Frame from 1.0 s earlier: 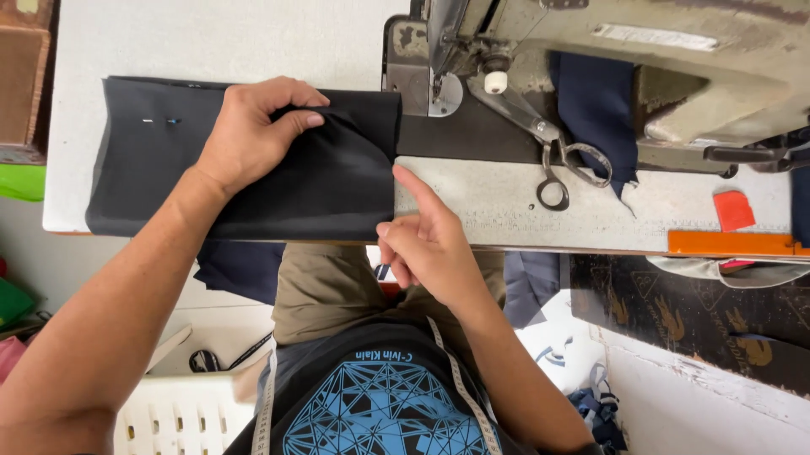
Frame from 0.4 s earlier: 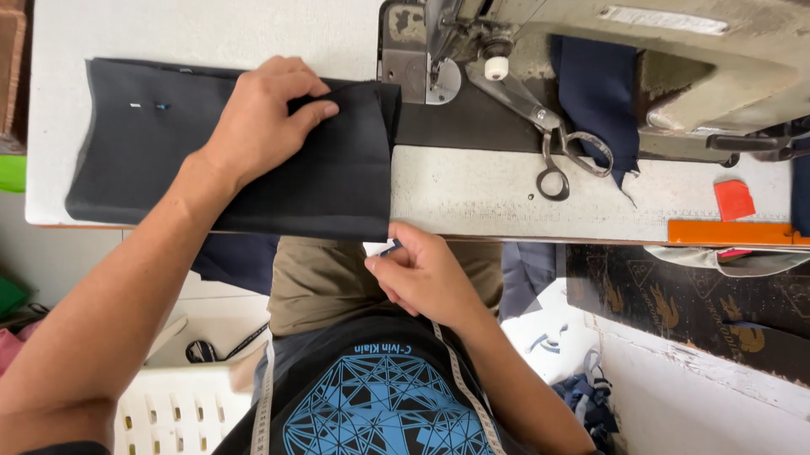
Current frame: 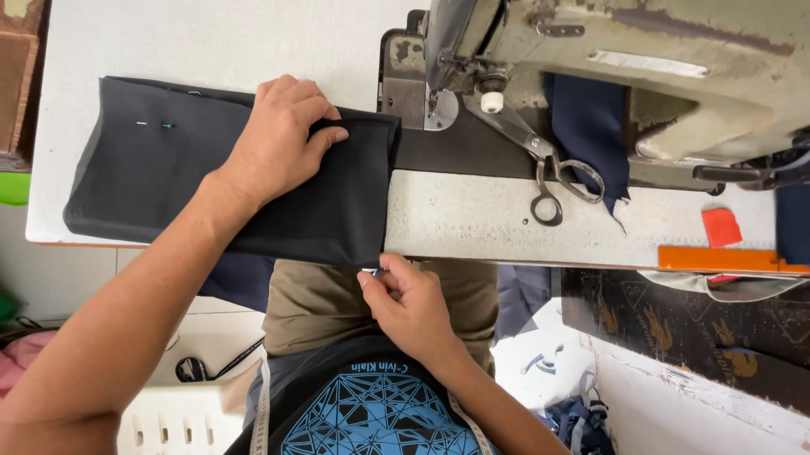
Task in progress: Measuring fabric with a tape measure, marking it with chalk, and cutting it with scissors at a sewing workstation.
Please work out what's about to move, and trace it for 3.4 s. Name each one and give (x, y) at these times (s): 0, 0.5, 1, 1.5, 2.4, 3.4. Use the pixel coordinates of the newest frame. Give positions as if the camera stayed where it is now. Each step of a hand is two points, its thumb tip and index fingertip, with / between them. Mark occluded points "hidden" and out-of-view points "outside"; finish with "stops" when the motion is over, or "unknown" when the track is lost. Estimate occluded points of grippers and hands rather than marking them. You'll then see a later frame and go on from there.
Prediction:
folded black fabric: (235, 172) (231, 170) (248, 178) (213, 174) (222, 178) (206, 181)
left hand: (342, 131)/(332, 123) (347, 131)/(330, 122) (242, 157)/(212, 100) (327, 190)/(323, 131) (335, 192)/(328, 132) (209, 171)/(169, 101)
right hand: (362, 278)/(379, 295) (369, 269)/(375, 269) (303, 200)/(325, 138) (352, 222)/(362, 173) (357, 273)/(373, 296) (303, 220)/(337, 145)

